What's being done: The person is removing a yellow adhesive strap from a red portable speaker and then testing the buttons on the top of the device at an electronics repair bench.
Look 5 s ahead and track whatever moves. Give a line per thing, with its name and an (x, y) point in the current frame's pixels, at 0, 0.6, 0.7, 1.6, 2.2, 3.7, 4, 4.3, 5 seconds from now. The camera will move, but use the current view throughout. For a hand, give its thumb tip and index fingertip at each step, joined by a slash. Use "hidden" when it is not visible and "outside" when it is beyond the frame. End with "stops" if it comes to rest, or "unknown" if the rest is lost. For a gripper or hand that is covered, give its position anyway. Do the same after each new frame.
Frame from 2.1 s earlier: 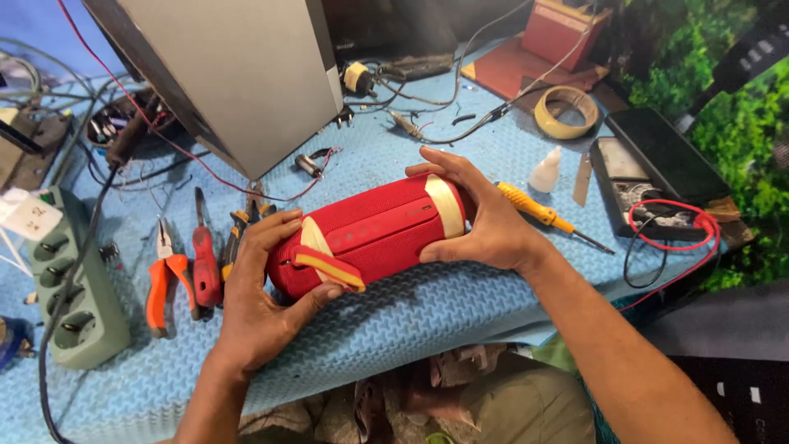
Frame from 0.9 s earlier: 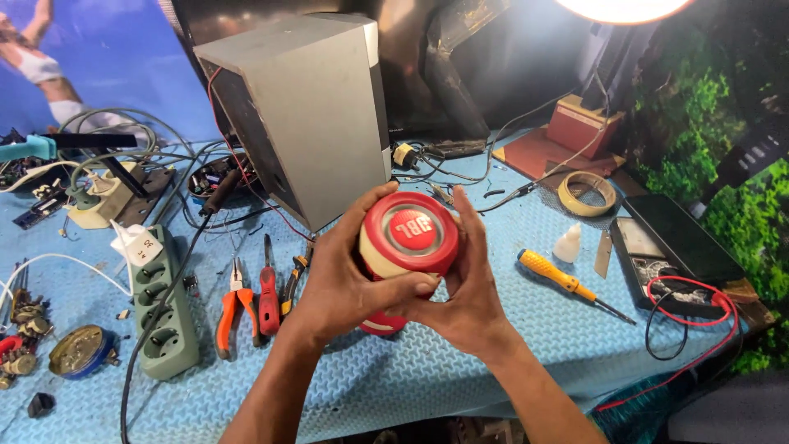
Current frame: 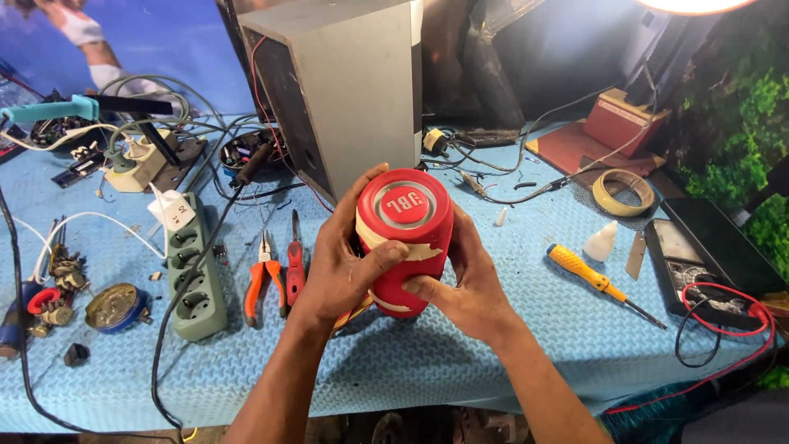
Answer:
red portable speaker: (402, 241) (410, 243) (404, 243) (420, 247) (426, 248) (446, 247) (451, 238) (452, 239) (457, 331)
yellow masking tape strip: (407, 250) (403, 249) (400, 248) (420, 259) (423, 264) (441, 266) (458, 257) (466, 239) (533, 333)
yellow masking tape strip: (390, 303) (399, 309) (397, 309) (417, 317) hidden hidden hidden (428, 311) (409, 340)
left hand: (414, 250)/(385, 168) (432, 278)/(380, 166) (429, 276)/(376, 167) (449, 284)/(394, 176) (457, 286)/(397, 178) (476, 290)/(421, 184) (479, 281)/(420, 178) (480, 264)/(434, 166) (510, 366)/(540, 274)
right hand: (397, 286)/(434, 192) (414, 279)/(455, 207) (444, 270)/(467, 228) (461, 274)/(478, 263) (466, 276)/(484, 265) (484, 277)/(512, 260) (508, 314)/(533, 302) (520, 307)/(533, 297) (544, 368)/(544, 349)

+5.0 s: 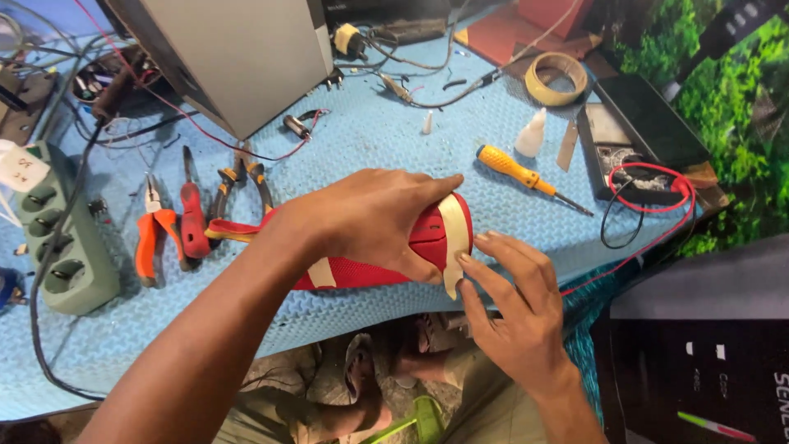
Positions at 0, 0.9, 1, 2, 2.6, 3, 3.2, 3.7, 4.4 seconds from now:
red portable speaker: (376, 253) (369, 239) stops
yellow masking tape strip: (455, 242) (594, 178) (595, 168) (490, 318) (473, 303) (470, 296) (464, 293) (485, 332) (434, 396)
yellow masking tape strip: (320, 271) (307, 219) (307, 220) (311, 230) (309, 228) (308, 227) (305, 224) (316, 242) (316, 242)
left hand: (431, 280)/(461, 178) (438, 282)/(447, 197) (436, 288)/(446, 200) (462, 271)/(445, 198) (450, 277)/(445, 196) (453, 275)/(442, 196) (442, 283)/(438, 190) (367, 284)/(357, 223) (400, 407)/(401, 371)
right hand: (465, 276)/(462, 257) (694, 169)/(703, 166) (686, 152)/(697, 161) (522, 322)/(515, 306) (475, 301)/(464, 250) (477, 299)/(462, 228) (478, 291)/(475, 234) (520, 342)/(510, 328) (467, 426)/(452, 391)

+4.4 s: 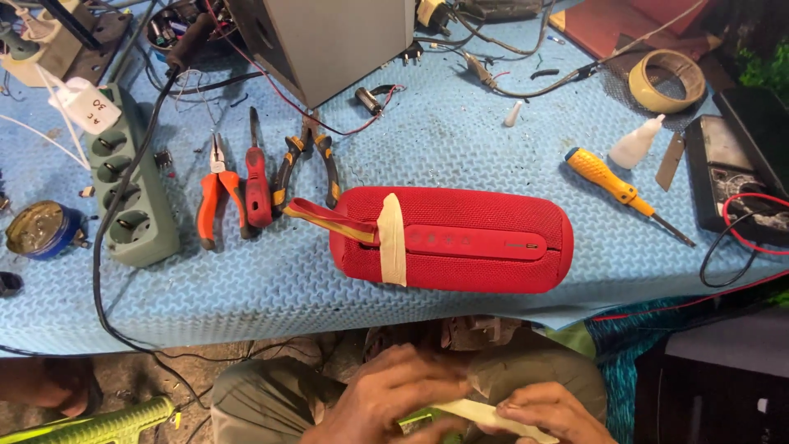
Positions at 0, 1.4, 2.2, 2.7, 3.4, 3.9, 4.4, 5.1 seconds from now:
red portable speaker: (451, 239) (451, 239) (451, 239) (451, 239) (451, 239) (451, 239) (451, 239) (452, 204)
yellow masking tape strip: (491, 417) (478, 409) (451, 424) (465, 422) (467, 406) (587, 321) (588, 234) hidden
yellow masking tape strip: (392, 239) (392, 239) (392, 239) (392, 239) (392, 239) (392, 239) (392, 239) (438, 181)
left hand: (463, 428)/(468, 390) outside/(452, 428) (452, 424)/(454, 401) (459, 412)/(467, 408) (473, 409)/(465, 402) (401, 358)/(390, 336) (385, 298)/(356, 171) (387, 235)/(330, 129)
right hand: outside/(502, 410) (492, 421)/(503, 416) outside/(458, 425) (497, 442)/(473, 411) (473, 406)/(473, 391) (602, 316)/(590, 320) (584, 239)/(588, 208) (485, 269)/(527, 169)

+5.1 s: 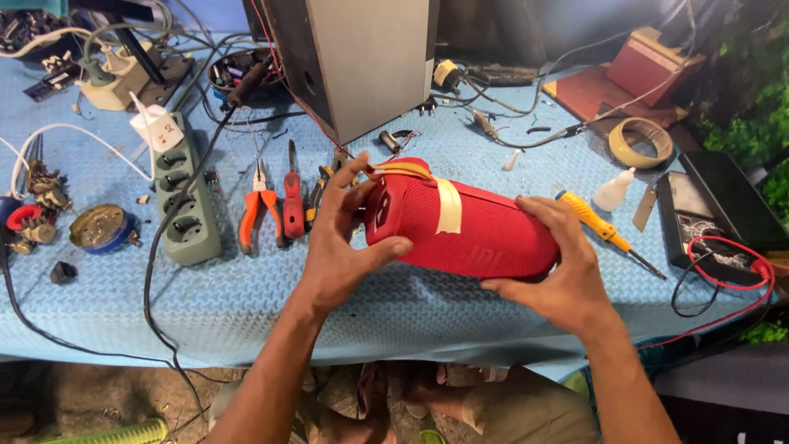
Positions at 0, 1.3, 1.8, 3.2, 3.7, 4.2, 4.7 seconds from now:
red portable speaker: (459, 226) (433, 237) (452, 254) (434, 270) (434, 269) (446, 263) (436, 251)
yellow masking tape strip: (449, 206) (464, 222) (447, 244) (408, 274) (408, 274) (405, 267) (398, 253)
left hand: (407, 244)/(366, 160) (418, 282)/(370, 175) (411, 310)/(391, 182) (405, 319)/(393, 237) (408, 310)/(392, 244) (385, 270)/(383, 235) (374, 253)/(373, 224)
right hand: (484, 285)/(520, 202) (453, 304)/(485, 205) (435, 317)/(527, 209) (418, 310)/(438, 227) (416, 301)/(442, 235) (401, 310)/(415, 300) (396, 294)/(396, 287)

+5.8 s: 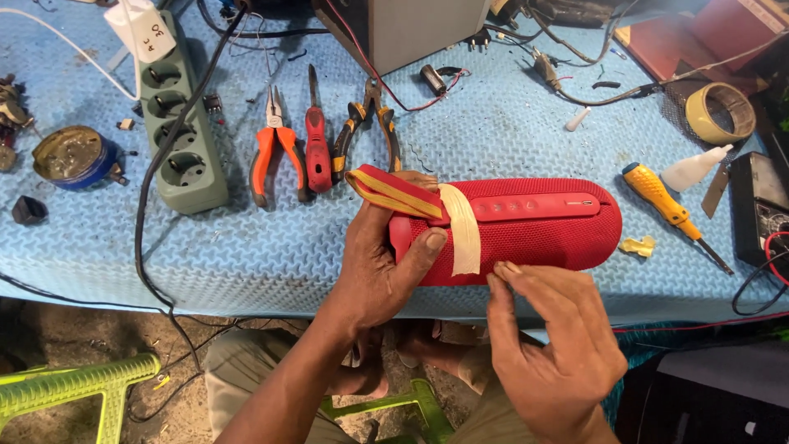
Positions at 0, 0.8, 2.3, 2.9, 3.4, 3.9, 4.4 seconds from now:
red portable speaker: (505, 229) (506, 229) (528, 246) (520, 211) (529, 203) (529, 211) (511, 211)
yellow masking tape strip: (462, 229) (462, 230) (611, 173) (625, 192) (648, 181) (642, 194) (660, 175)
left hand: (436, 231)/(431, 190) (433, 225)/(433, 191) (474, 311)/(463, 215) (470, 218)/(451, 170) (480, 241)/(465, 164) (479, 273)/(461, 163) (477, 273)/(456, 161)
right hand: (496, 273)/(510, 277) (483, 289)/(475, 273) (655, 209)/(612, 200) (682, 229)/(646, 198) (647, 202)/(650, 200) (668, 214)/(642, 201) (554, 238)/(525, 217)

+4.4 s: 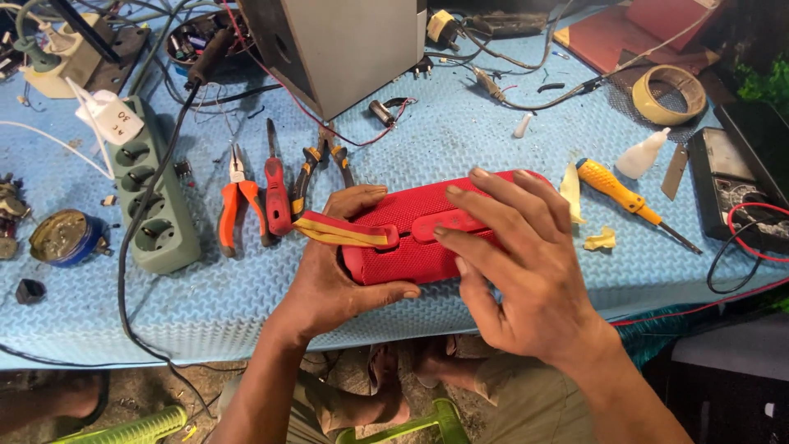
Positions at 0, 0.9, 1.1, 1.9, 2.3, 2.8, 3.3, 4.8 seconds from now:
right hand: (467, 254)/(438, 238) (461, 226)/(423, 225) (463, 216)/(419, 219) (479, 231)/(429, 223) (480, 234)/(432, 226) (522, 187)/(466, 185) (506, 269)/(530, 152) (506, 283)/(528, 170)

